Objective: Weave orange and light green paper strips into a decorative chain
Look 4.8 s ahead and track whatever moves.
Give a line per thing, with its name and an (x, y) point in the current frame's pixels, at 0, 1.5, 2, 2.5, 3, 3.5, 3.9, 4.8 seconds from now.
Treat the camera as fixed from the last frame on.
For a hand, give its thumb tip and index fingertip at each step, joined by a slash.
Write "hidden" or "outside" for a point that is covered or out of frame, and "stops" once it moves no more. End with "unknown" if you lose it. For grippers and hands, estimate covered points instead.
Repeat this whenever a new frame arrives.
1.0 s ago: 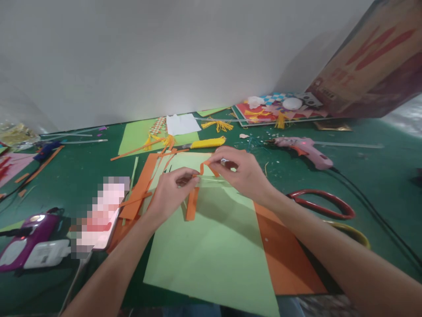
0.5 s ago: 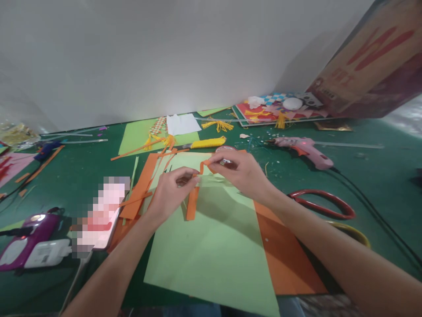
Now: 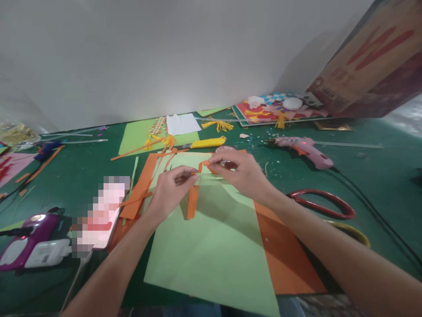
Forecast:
orange and light green paper strip weave: (198, 177) (190, 170) (183, 166) (189, 169) (186, 169) (188, 168) (186, 166) (188, 169)
left hand: (199, 177)/(198, 176) (192, 168)/(191, 162) (183, 162)/(179, 157) (191, 166)/(189, 160) (186, 163)/(184, 157) (188, 166)/(185, 158) (184, 162)/(181, 155) (190, 166)/(186, 159)
right hand: (210, 164)/(208, 169) (214, 151)/(207, 161) (201, 177)/(202, 180) (197, 179)/(202, 190) (196, 182)/(199, 198) (204, 172)/(200, 188) (199, 185)/(200, 203) (198, 177)/(210, 195)

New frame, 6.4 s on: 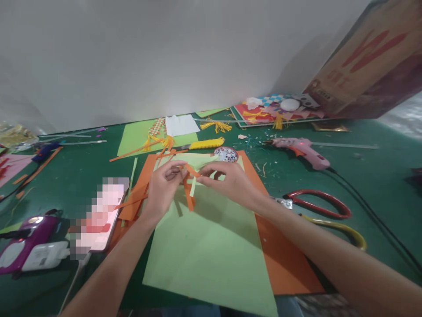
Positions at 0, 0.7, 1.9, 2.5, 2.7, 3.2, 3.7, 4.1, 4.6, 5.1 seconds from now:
orange and light green paper strip weave: (189, 172) (192, 173) (191, 175) (192, 175) (192, 175) (199, 181) (200, 180) (200, 183) (195, 178) (194, 177)
left hand: (190, 169)/(188, 165) (193, 172)/(191, 166) (198, 175)/(187, 173) (192, 175)/(189, 172) (194, 174)/(188, 171) (199, 182)/(196, 180) (196, 182)/(196, 179) (200, 182)/(199, 183) (195, 177)/(191, 175) (196, 175)/(189, 172)
right hand: (196, 178)/(201, 181) (204, 167)/(212, 178) (198, 176)/(202, 186) (201, 174)/(205, 182) (205, 166)/(209, 177) (210, 152)/(201, 159) (204, 173)/(204, 181) (200, 184)/(208, 178) (204, 182)/(208, 177) (207, 183)/(207, 178)

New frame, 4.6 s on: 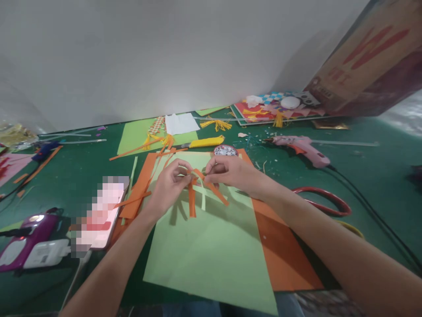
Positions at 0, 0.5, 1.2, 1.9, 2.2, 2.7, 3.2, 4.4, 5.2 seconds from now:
left hand: (195, 175)/(191, 173) (195, 173)/(189, 170) (193, 173)/(189, 171) (193, 173)/(189, 170) (191, 172)/(187, 169) (189, 171)/(186, 168) stops
right hand: (204, 179)/(208, 175) (206, 181)/(206, 176) (209, 184)/(206, 172) (206, 189)/(204, 182) (204, 192)/(207, 187) (201, 198)/(206, 197) (202, 194)/(213, 197) (202, 214)/(205, 214) (212, 212)/(219, 212)

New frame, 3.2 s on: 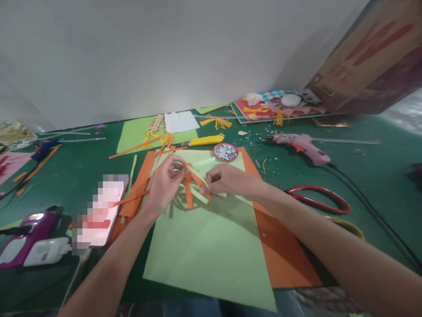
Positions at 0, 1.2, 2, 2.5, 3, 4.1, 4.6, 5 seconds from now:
light green paper strip: hidden hidden (209, 208) (209, 203) (208, 197) (203, 186) (202, 186) (204, 191)
right hand: (201, 193)/(212, 196) (202, 213)/(204, 212) (211, 210)/(218, 211) (213, 203)/(219, 205) (217, 199)/(219, 199) (208, 184)/(209, 182) (208, 182)/(202, 182) (205, 189)/(208, 192)

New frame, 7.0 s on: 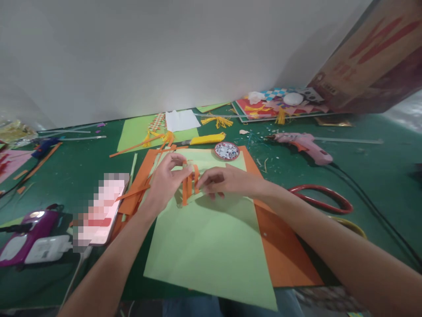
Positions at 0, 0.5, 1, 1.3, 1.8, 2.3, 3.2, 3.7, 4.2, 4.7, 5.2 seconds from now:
orange and light green paper strip weave: (189, 172) (188, 173) (182, 167) (180, 166) (182, 166) (183, 165) (180, 164) stops
light green paper strip: (200, 193) (197, 196) (196, 187) (196, 187) (196, 186) (190, 190) (190, 189) (190, 186) (189, 188) stops
left hand: (192, 166)/(185, 163) (196, 171)/(184, 163) (187, 163)/(174, 158) (186, 162)/(172, 157) (189, 163)/(176, 156) (191, 163)/(176, 155) (186, 160)/(171, 152) (184, 159)/(168, 152) stops
right hand: (206, 192)/(198, 193) (201, 195)/(196, 195) (204, 185)/(202, 185) (202, 185)/(199, 185) (201, 186)/(197, 185) (203, 185)/(197, 188) (202, 185)/(200, 191) (200, 184)/(201, 190) (198, 185)/(200, 192) stops

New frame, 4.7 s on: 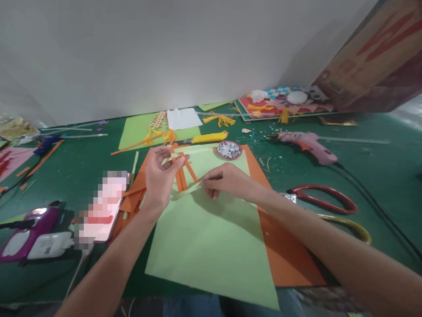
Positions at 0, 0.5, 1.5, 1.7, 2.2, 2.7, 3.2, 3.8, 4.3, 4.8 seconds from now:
orange and light green paper strip weave: (181, 162) (180, 162) (181, 162) (181, 163) (182, 163) (182, 163) (182, 165) (179, 166) (178, 170) (177, 174)
light green paper strip: (191, 188) (191, 189) (192, 191) (192, 191) (192, 186) (192, 184) (194, 191) (196, 194) (181, 183) (158, 167)
right hand: (202, 186)/(203, 192) (201, 186)/(202, 192) (200, 187)/(201, 191) (199, 188)/(200, 191) (198, 184)/(204, 190) (197, 179)/(206, 189) (197, 182)/(194, 168) (209, 192)/(190, 174) unknown

